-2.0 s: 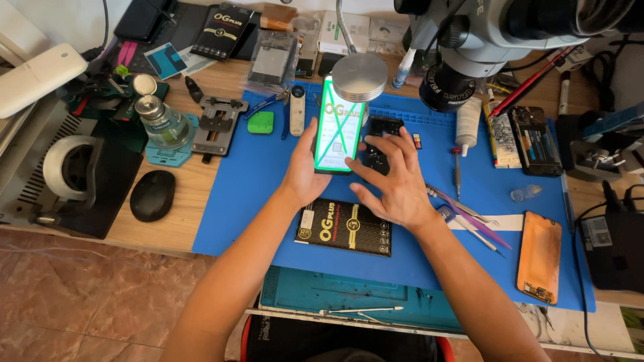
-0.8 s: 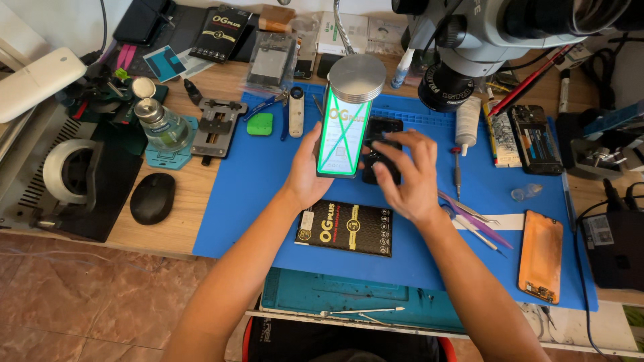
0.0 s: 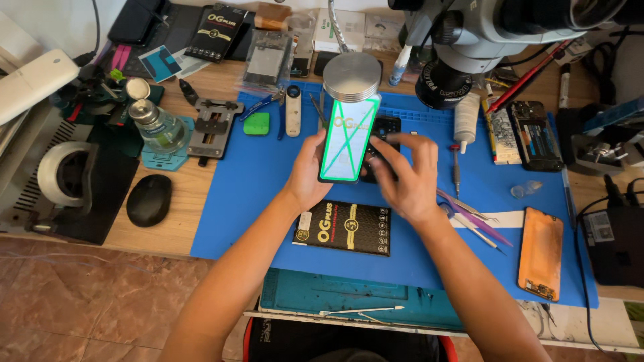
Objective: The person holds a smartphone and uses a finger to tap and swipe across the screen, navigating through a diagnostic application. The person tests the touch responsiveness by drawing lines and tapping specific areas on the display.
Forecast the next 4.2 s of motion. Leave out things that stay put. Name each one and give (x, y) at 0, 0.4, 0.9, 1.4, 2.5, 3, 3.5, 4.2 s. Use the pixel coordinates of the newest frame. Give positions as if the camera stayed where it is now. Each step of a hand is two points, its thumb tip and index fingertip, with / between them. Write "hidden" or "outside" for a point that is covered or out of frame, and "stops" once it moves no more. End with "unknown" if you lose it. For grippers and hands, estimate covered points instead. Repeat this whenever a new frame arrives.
smartphone: (348, 139) (361, 146) (357, 144) (334, 131) (338, 135) (350, 140) (365, 151) (346, 148)
clear OG Plus screen film: (348, 139) (361, 146) (357, 144) (334, 131) (338, 135) (350, 140) (365, 151) (346, 148)
left hand: (328, 136)/(357, 127) (339, 144)/(367, 144) (335, 142)/(364, 137) (313, 134)/(346, 125) (317, 131)/(347, 134) (330, 141)/(359, 136) (348, 148)/(378, 150) (341, 164)/(356, 142)
right hand: (376, 161)/(374, 146) (356, 173)/(362, 138) (365, 178)/(365, 156) (363, 179)/(372, 184) (350, 188)/(349, 155) (370, 171)/(378, 133) (380, 167)/(382, 129) (376, 191)/(377, 143)

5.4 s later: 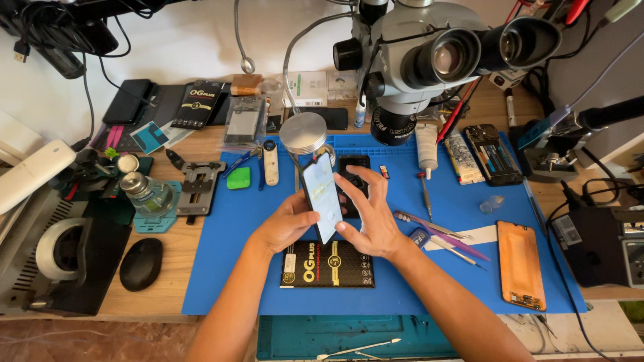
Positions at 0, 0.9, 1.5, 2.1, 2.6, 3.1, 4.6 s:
smartphone: (322, 198) (321, 196) (321, 196) (316, 189) (325, 191) (316, 182) (313, 182)
clear OG Plus screen film: (322, 198) (321, 196) (321, 196) (316, 189) (325, 191) (316, 182) (313, 182)
left hand: (326, 226)/(331, 199) (326, 222)/(334, 196) (320, 214)/(335, 195) (302, 198)/(331, 187) (309, 195)/(341, 199) (296, 181)/(320, 170) (298, 183)/(318, 171)
right hand: (339, 231)/(335, 183) (345, 221)/(338, 180) (344, 220)/(339, 178) (334, 233)/(326, 191) (343, 218)/(336, 179) (336, 218)/(330, 185) (340, 205)/(338, 174)

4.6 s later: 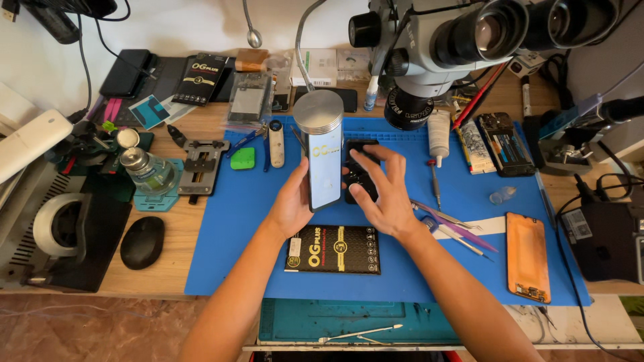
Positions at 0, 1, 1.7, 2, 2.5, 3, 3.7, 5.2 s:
smartphone: (324, 165) (299, 158) (331, 173) (330, 173) (314, 164) (298, 159) (300, 159) (314, 161)
clear OG Plus screen film: (324, 165) (299, 158) (331, 173) (330, 173) (314, 164) (298, 159) (300, 159) (314, 161)
left hand: (309, 165)/(329, 154) (277, 154)/(314, 143) (313, 164)/(340, 162) (314, 167)/(338, 163) (292, 160)/(322, 153) (276, 154)/(311, 145) (277, 157)/(318, 149) (291, 163)/(330, 163)
right hand: (353, 190)/(353, 158) (337, 206)/(329, 197) (354, 188)/(356, 156) (352, 190)/(353, 156) (340, 202)/(332, 182) (334, 212)/(325, 200) (322, 227)/(310, 207) (322, 235)/(311, 219)

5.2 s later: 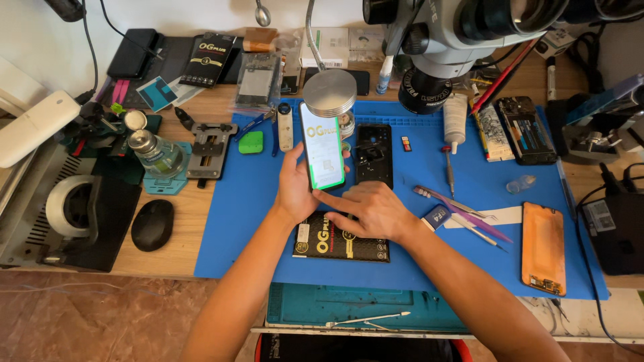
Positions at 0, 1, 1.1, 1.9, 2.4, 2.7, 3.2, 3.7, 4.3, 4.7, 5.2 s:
smartphone: (323, 145) (354, 171) (357, 173) (349, 165) (341, 160) (351, 168) (345, 161) (341, 159) (340, 160) (335, 156) (328, 151)
clear OG Plus screen film: (323, 145) (354, 171) (357, 173) (349, 165) (341, 160) (351, 168) (345, 161) (341, 159) (340, 160) (335, 156) (328, 151)
left hand: (299, 147)/(339, 147) (338, 162)/(364, 174) (343, 163)/(368, 175) (335, 156)/(368, 159) (321, 159)/(357, 157) (333, 166)/(362, 168) (326, 162)/(360, 160) (319, 159)/(352, 154) (318, 156)/(351, 153) (310, 149)/(346, 148) (307, 146)/(342, 146)
right hand: (330, 221)/(319, 205) (350, 187)/(349, 154) (355, 183)/(354, 149) (366, 171)/(365, 139) (373, 166)/(371, 136) (358, 177)/(358, 143) (372, 168)/(373, 137) (357, 185)/(353, 154) (357, 183)/(354, 151) (334, 209)/(327, 186) (325, 224)/(315, 200)

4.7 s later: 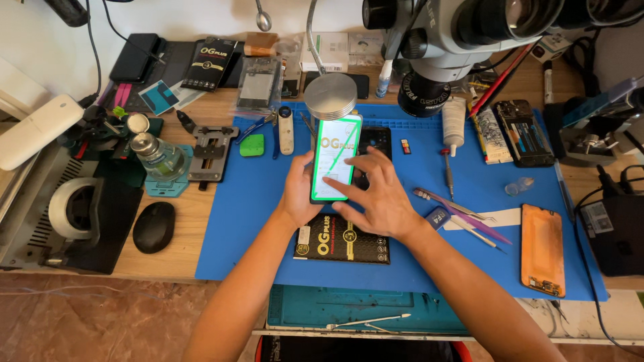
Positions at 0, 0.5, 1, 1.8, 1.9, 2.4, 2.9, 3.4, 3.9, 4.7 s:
smartphone: (336, 159) (329, 154) (328, 153) (350, 170) (353, 171) (346, 166) (336, 159) (321, 151) (308, 146) (299, 142)
clear OG Plus screen film: (336, 159) (329, 154) (328, 153) (350, 170) (353, 171) (346, 166) (336, 159) (321, 151) (308, 146) (299, 142)
left hand: (311, 152)/(347, 151) (308, 149)/(343, 149) (307, 150)/(339, 148) (335, 165)/(361, 174) (339, 168)/(365, 178) (329, 162)/(356, 167) (317, 156)/(347, 154) (301, 149)/(335, 143) (288, 142)/(323, 136) (277, 141)/(311, 129)
right hand: (335, 211)/(328, 188) (325, 226)/(316, 203) (323, 225)/(318, 198) (353, 185)/(357, 143) (353, 183)/(357, 143) (346, 191)/(343, 156) (339, 199)/(336, 165) (334, 204)/(327, 175) (331, 208)/(326, 180) (344, 203)/(342, 196)

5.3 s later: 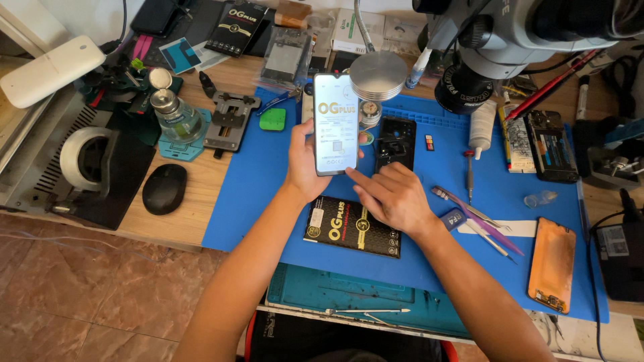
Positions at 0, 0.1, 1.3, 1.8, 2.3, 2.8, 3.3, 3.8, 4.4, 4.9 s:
smartphone: (336, 125) (337, 126) (341, 127) (343, 127) (329, 145) (372, 163) (383, 170) (378, 163) (350, 138) (323, 120)
clear OG Plus screen film: (336, 125) (337, 126) (341, 127) (343, 127) (329, 145) (372, 163) (383, 170) (388, 163) (356, 151) (340, 162)
left hand: (314, 118)/(351, 115) (317, 116)/(353, 113) (317, 122)/(357, 123) (335, 127)/(367, 123) (311, 165)/(336, 136) (353, 160)/(383, 173) (370, 168)/(387, 189) (362, 159)/(387, 183) (329, 127)/(362, 129) (303, 121)/(340, 110)
right hand: (359, 192)/(350, 179) (362, 192)/(353, 181) (357, 197)/(346, 181) (359, 196)/(347, 179) (377, 175)/(371, 159) (425, 148)/(428, 129) (435, 144)/(432, 132) (414, 152)/(415, 148) (377, 174)/(378, 174) (361, 191)/(364, 193)

